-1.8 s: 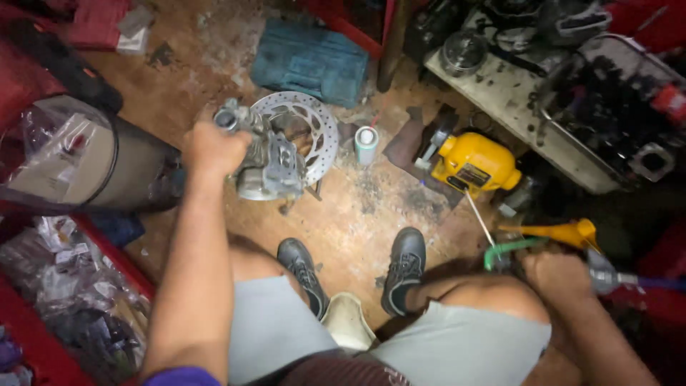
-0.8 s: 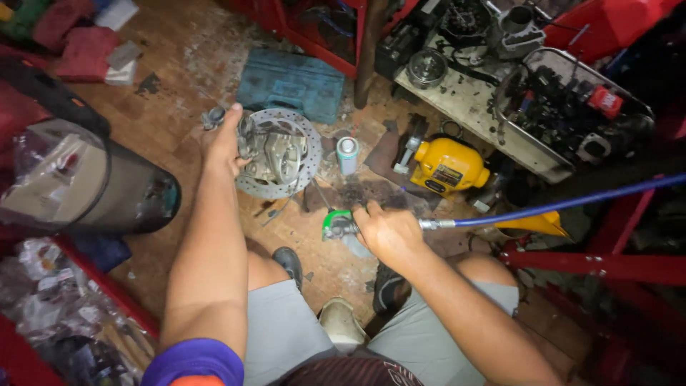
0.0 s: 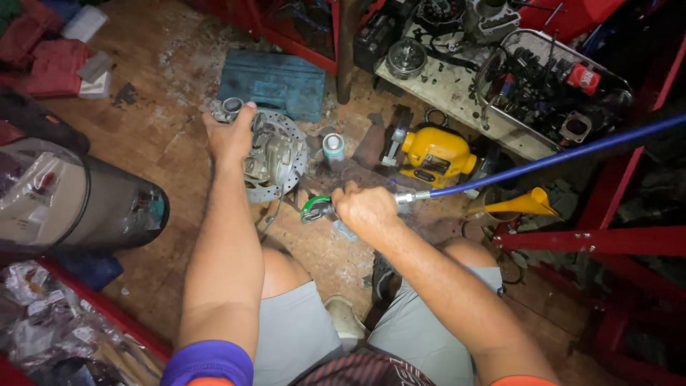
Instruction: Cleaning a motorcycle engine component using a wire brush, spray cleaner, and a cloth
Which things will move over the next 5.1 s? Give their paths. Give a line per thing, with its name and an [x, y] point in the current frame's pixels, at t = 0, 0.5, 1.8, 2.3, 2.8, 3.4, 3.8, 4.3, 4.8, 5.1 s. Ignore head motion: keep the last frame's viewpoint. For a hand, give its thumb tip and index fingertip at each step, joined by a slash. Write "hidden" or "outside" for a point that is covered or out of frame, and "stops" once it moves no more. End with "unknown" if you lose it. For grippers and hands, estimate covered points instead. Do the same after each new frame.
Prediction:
metal cylinder head with throttle body: [260, 145] [266, 148] [262, 157] [260, 157] [266, 156] [275, 154] [278, 150] [277, 149] [278, 148] [271, 148]
green air blow gun with blue hose: [320, 208] [324, 200] [337, 190] [325, 185] [329, 179] [351, 141] [349, 132] [347, 134] [346, 122] [347, 132]
light grey cloth: [345, 229] [345, 220] [368, 221] [354, 209] [362, 210] [380, 192] [429, 202] [385, 171] [397, 176] [391, 173]
left hand: [255, 102]/[221, 106] [250, 107]/[218, 111] [246, 134]/[221, 120] [255, 138]/[227, 119] [257, 136]/[232, 119] [265, 134]/[241, 117] [267, 129]/[240, 111] [266, 126]/[235, 107] [268, 125]/[237, 104] [261, 121]/[230, 108]
right hand: [347, 201]/[347, 201] [350, 192]/[349, 190] [360, 200]/[368, 187] [350, 190]/[356, 179] [353, 182]/[359, 176] [358, 156]/[367, 149] [356, 147]/[365, 145] [356, 150]/[367, 146] [352, 139]/[366, 135] [354, 150]/[365, 146]

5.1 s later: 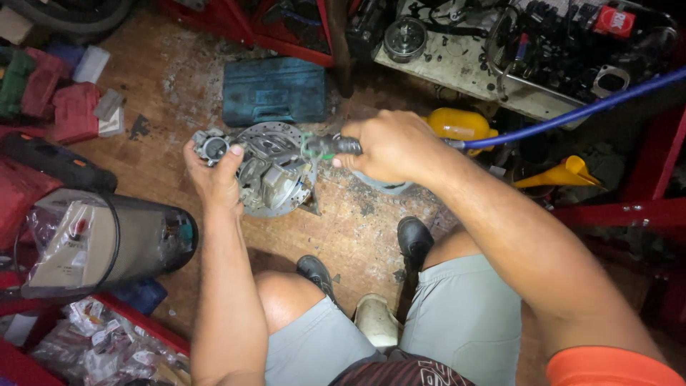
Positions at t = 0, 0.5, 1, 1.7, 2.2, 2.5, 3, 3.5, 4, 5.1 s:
green air blow gun with blue hose: [329, 147] [325, 236] [318, 204] [331, 195] [332, 173] [325, 150] [317, 135] [308, 123] [316, 131] [322, 114]
light grey cloth: [384, 183] hidden hidden hidden [397, 212] [386, 191] [381, 174] [370, 171] [384, 177] [378, 169]
left hand: [241, 147]/[207, 138] [219, 136]/[185, 138] [223, 133]/[190, 135] [220, 132]/[189, 134] [237, 147]/[200, 132] [235, 146]/[199, 133] [242, 145]/[204, 129] [242, 145]/[206, 129] [241, 144]/[201, 123] [245, 145]/[207, 121]
right hand: [339, 165]/[352, 157] [355, 215]/[346, 208] [349, 189]/[343, 184] [362, 183]/[354, 176] [351, 188]/[356, 174] [342, 168]/[349, 152] [331, 150]/[343, 135] [319, 143]/[332, 131] [326, 149]/[339, 138] [330, 136]/[346, 127]

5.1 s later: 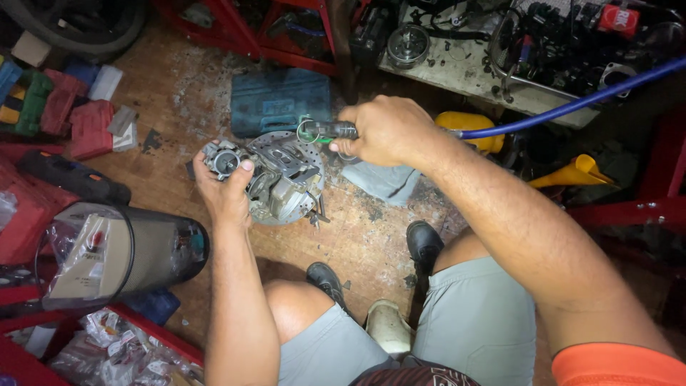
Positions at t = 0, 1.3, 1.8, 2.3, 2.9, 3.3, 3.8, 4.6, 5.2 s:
green air blow gun with blue hose: [326, 131] [349, 158] [328, 156] [303, 139] [334, 144] [334, 138] [354, 150] [352, 172] [350, 178]
light grey cloth: [383, 181] [411, 201] [394, 193] [378, 176] [396, 183] [420, 188] [419, 183] [424, 204] [421, 208]
left hand: [253, 164]/[216, 143] [254, 159]/[216, 139] [255, 161]/[219, 140] [260, 162]/[225, 139] [264, 163]/[229, 137] [262, 162]/[226, 138] [263, 163]/[228, 139] [228, 151]/[204, 153] [227, 151]/[203, 150]
right hand: [334, 152]/[349, 142] [360, 176]/[370, 166] [343, 170]/[354, 160] [322, 154]/[329, 135] [341, 163]/[358, 155] [342, 159]/[355, 153] [362, 168]/[375, 160] [369, 189]/[384, 180] [368, 192]/[385, 183]

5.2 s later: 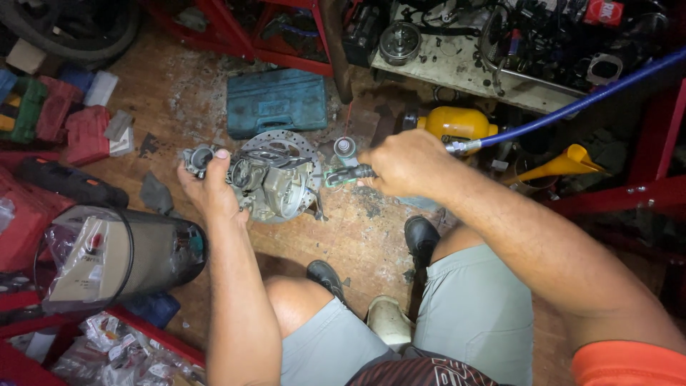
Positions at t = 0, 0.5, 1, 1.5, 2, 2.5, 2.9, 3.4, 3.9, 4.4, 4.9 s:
metal cylinder head with throttle body: [257, 182] [264, 182] [267, 182] [263, 182] [258, 186] [246, 176] [249, 175] [250, 189] [258, 208] [262, 212] [299, 225]
green air blow gun with blue hose: [348, 175] [333, 148] [345, 155] [354, 154] [355, 153] [391, 167] [428, 191] [432, 187] [442, 184] [441, 176] [483, 119]
light grey cloth: [420, 202] [399, 190] [419, 194] [415, 193] [410, 190] [431, 203] [452, 212] [448, 206] [456, 203] [462, 197] [456, 185]
left hand: [222, 153]/[199, 154] [246, 167]/[214, 146] [244, 170]/[213, 148] [240, 169]/[209, 151] [242, 173]/[209, 158] [211, 172]/[193, 170] [216, 175]/[200, 174] [231, 211]/[206, 194] [256, 258]/[228, 239] [254, 260]/[232, 244] [418, 207]/[383, 156]
right hand: [366, 187]/[383, 178] [345, 166]/[353, 149] [357, 169]/[366, 154] [361, 171]/[374, 158] [366, 169]/[372, 153] [401, 181]/[405, 163] [445, 202]/[447, 184] [448, 196]/[449, 168] [454, 193]/[455, 162] [458, 181]/[454, 151] [472, 144]/[497, 119]

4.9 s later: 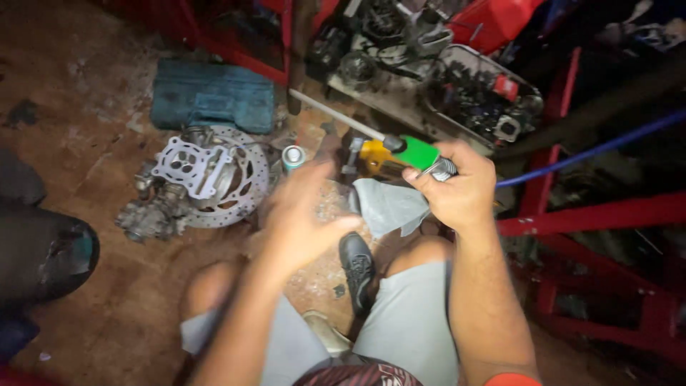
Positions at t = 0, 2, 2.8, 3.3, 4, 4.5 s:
light grey cloth: [388, 206] [361, 187] [239, 182] [262, 191] [270, 213] [253, 217]
left hand: [353, 221]/[329, 170] [298, 248]/[297, 243] [345, 271]/[346, 270] [364, 279]/[351, 276] [338, 294]/[344, 290] [349, 294]/[355, 286]
right hand: [404, 173]/[427, 156] [363, 182]/[357, 157] [252, 184]/[243, 180] [274, 204]/[260, 193] [277, 214]/[268, 217] [261, 208]/[256, 217]

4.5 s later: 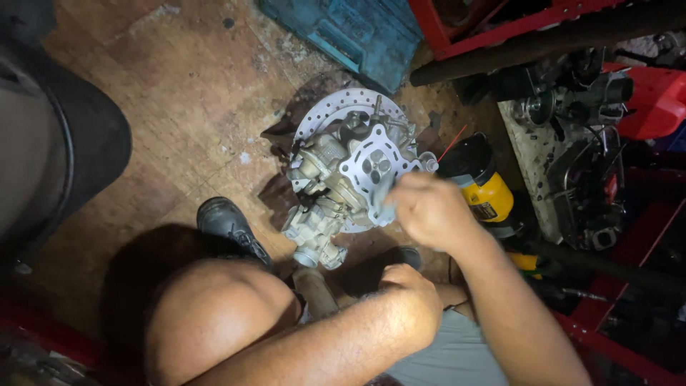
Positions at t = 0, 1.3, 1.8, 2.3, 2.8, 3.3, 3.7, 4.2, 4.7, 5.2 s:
light grey cloth: [383, 198] [408, 132] [392, 132] [400, 154] [428, 180] [418, 204] [420, 183] [454, 167] [426, 186] [418, 190]
left hand: [409, 317]/[406, 304] [392, 312]/[394, 295] [388, 319]/[394, 299] [391, 317]/[392, 297] [414, 292]/[413, 292] [430, 264]/[430, 264] [425, 285]/[425, 276] [424, 314]/[419, 296] [403, 323]/[405, 324] [400, 336]/[393, 334]
right hand: [402, 197]/[387, 200] [415, 156]/[405, 136] [400, 138]/[397, 127] [410, 170]/[398, 150] [430, 200]/[428, 177] [423, 221]/[426, 203] [412, 209]/[410, 190] [434, 192]/[434, 184] [425, 191]/[424, 198] [416, 202]/[419, 198]

